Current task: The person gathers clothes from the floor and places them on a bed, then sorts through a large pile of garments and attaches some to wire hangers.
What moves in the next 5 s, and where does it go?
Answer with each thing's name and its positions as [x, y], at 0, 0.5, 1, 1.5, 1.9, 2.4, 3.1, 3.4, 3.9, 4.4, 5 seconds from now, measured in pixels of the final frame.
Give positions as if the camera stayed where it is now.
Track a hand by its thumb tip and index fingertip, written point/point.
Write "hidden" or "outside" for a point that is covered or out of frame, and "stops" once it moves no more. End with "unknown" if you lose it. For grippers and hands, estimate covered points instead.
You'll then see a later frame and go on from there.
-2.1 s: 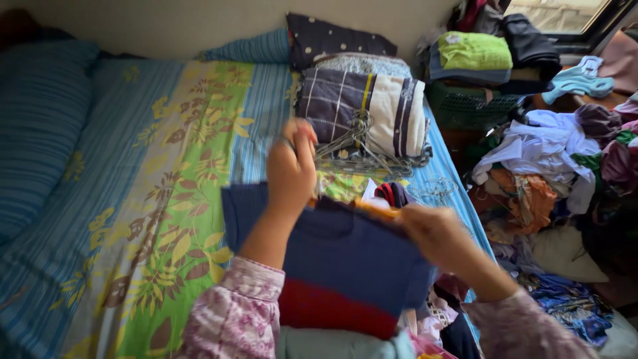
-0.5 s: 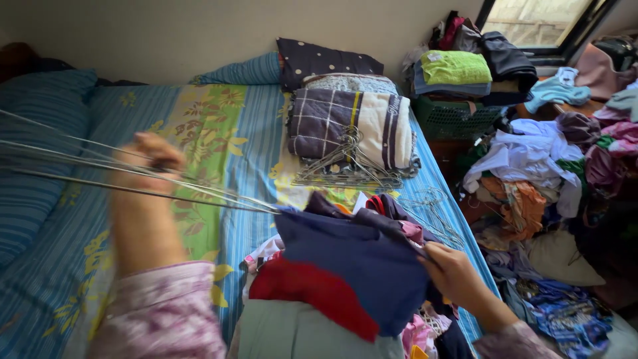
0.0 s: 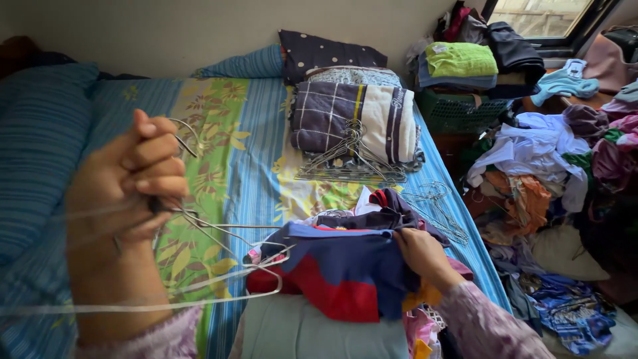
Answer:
blue and red shirt: [339, 271] [341, 287] [341, 287] [341, 287] [341, 287] [341, 287] [341, 287] [341, 287] [341, 287] [306, 268] [329, 337]
yellow shirt: [424, 294] [411, 270] stops
dark navy garment: [378, 221] [378, 232] [378, 232] [378, 232] [378, 232] [378, 232] [378, 232] [384, 222] [371, 247] [393, 275] [394, 324]
bunch of wire hangers: [174, 249] [215, 253] [298, 229] [334, 228] [353, 208] [367, 201] [452, 197] [429, 203] [434, 203] [436, 209] [436, 209]
left hand: [140, 114]/[140, 133] [232, 133]/[242, 153] [310, 157]/[323, 170] [355, 167]/[358, 156] [384, 183]/[381, 157] [379, 175]/[385, 166] [474, 150]/[467, 144] [393, 193]/[388, 188] [360, 242]/[341, 225] [369, 310]/[366, 312] [345, 231]/[321, 222]
right hand: [395, 236]/[401, 240] [343, 258]/[333, 231] [326, 238]/[311, 239] [368, 217]/[363, 220] [392, 198]/[389, 200] [377, 201]/[374, 191] [467, 192]/[469, 182] [456, 209]/[458, 206] [434, 202]/[438, 196] [363, 247]/[367, 245] [358, 252]/[358, 245]

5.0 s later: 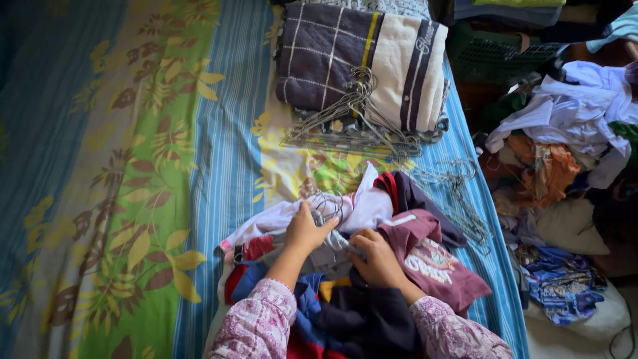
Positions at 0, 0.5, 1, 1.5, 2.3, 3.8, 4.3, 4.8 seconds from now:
light grey collared shirt: [329, 244] [346, 256] [353, 273] [344, 276] [324, 305] [315, 287] [323, 298] [326, 293]
red patterned garment: [257, 247] [257, 247] [239, 260] [225, 278] [194, 301] [197, 291] [197, 293] [200, 299]
silver wire hanger: [327, 209] [330, 244] [314, 234] [302, 257] [291, 267] [281, 266] [283, 271] [299, 278]
pale wire hanger: [321, 211] [322, 242] [309, 233] [295, 256] [277, 267] [268, 267] [273, 272] [287, 278]
left hand: [336, 219]/[308, 201] [338, 258]/[314, 231] [326, 213]/[326, 213] [308, 219]/[304, 223] [276, 217]/[271, 232] [261, 206]/[268, 230] [258, 214]/[257, 221] [266, 235]/[269, 247]
right hand: [349, 254]/[351, 244] [376, 285]/[379, 259] [407, 276]/[405, 268] [395, 277]/[409, 253] [377, 331]/[377, 310] [345, 315]/[347, 292] [402, 322]/[395, 306] [371, 289]/[376, 282]

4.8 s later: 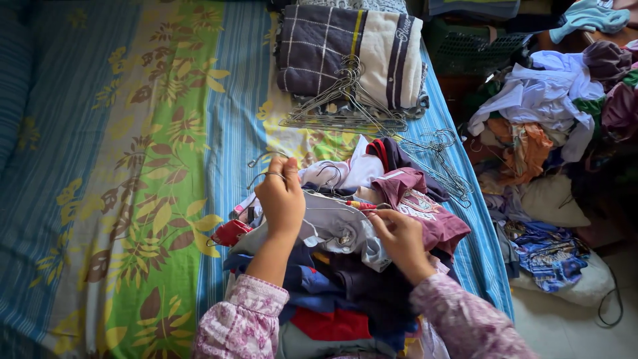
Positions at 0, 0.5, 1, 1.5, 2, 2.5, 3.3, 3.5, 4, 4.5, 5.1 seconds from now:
light grey collared shirt: [334, 227] [342, 240] [336, 241] [331, 216] [341, 210] [341, 210] [341, 210] [341, 210] [341, 210] [341, 210] [336, 216]
red patterned garment: [231, 232] [234, 232] [236, 227] [247, 227] [269, 200] [269, 200] hidden hidden hidden hidden [292, 204]
silver wire hanger: [314, 202] [322, 220] [296, 211] [201, 222] [279, 197] [394, 160] [360, 102] [359, 97] [343, 105] stops
pale wire hanger: [304, 204] [312, 222] [290, 213] [183, 237] [268, 197] [250, 213] [326, 134] [339, 141] [405, 139] [435, 165] [435, 166]
left hand: [291, 157]/[292, 171] [319, 198]/[315, 205] [276, 184]/[275, 191] [110, 140]/[132, 155] [240, 123]/[253, 135] [183, 90]/[217, 84] [338, 98]/[323, 92] [354, 98]/[338, 94] [413, 100]/[397, 99] [328, 155]/[322, 146] [323, 229]/[320, 223]
right hand: [371, 221]/[375, 218] [379, 225]/[377, 228] [399, 218]/[393, 219] [386, 204]/[399, 198] [319, 258]/[298, 234] [408, 180]/[404, 177] [382, 113]/[380, 115] [379, 109]/[383, 110] [405, 150]/[400, 141] [458, 171]/[456, 167] [351, 219]/[354, 208]

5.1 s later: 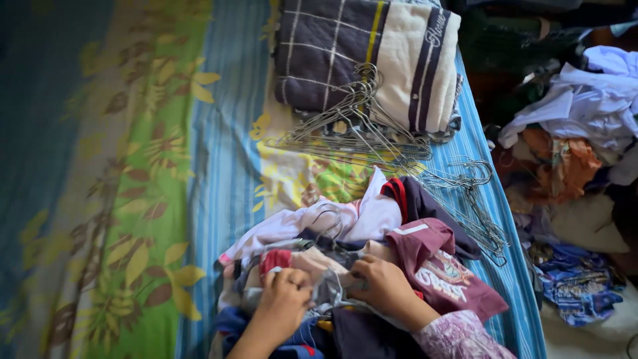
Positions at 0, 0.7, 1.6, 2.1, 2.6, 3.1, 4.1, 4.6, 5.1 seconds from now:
light grey collared shirt: [329, 289] [327, 275] outside outside stops
red patterned garment: [276, 261] [253, 279] outside hidden hidden hidden hidden hidden hidden
peach garment: [319, 264] [313, 258] [268, 305] outside outside outside outside outside outside
slate grey buttoned garment: hidden hidden [342, 212] [264, 350] outside outside [303, 341] outside [261, 349]
dark wire hangers: hidden hidden [307, 128] [277, 327] outside outside [232, 295] [216, 330] [154, 357]
left hand: [312, 306]/[309, 295] [300, 275]/[309, 256] outside outside outside outside [199, 288]/[229, 290] [166, 321]/[197, 332] [76, 303]/[128, 305]
right hand: [349, 293]/[353, 274] [359, 263]/[364, 252] [409, 250]/[407, 243] outside/[343, 351] [335, 303]/[342, 257] [396, 270]/[413, 254] [382, 324]/[383, 308] [412, 291]/[400, 287] [374, 317]/[366, 296]

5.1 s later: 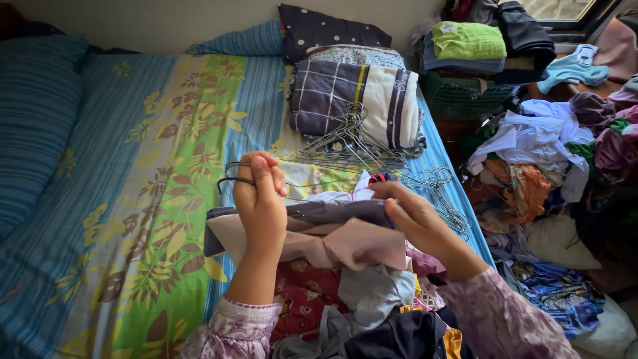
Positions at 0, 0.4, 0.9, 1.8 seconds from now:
peach garment: [324, 244] [332, 241] [321, 241] [339, 248]
slate grey buttoned garment: [329, 213] [357, 225] hidden hidden
dark wire hangers: [284, 194] [242, 200] [256, 199] [294, 198]
left hand: [258, 158]/[275, 166] [192, 156]/[214, 165] [204, 165]/[222, 172] [328, 114]/[336, 134]
right hand: [390, 210]/[383, 203] [411, 221]/[408, 222] [392, 245]/[389, 241] [412, 180]/[398, 140]

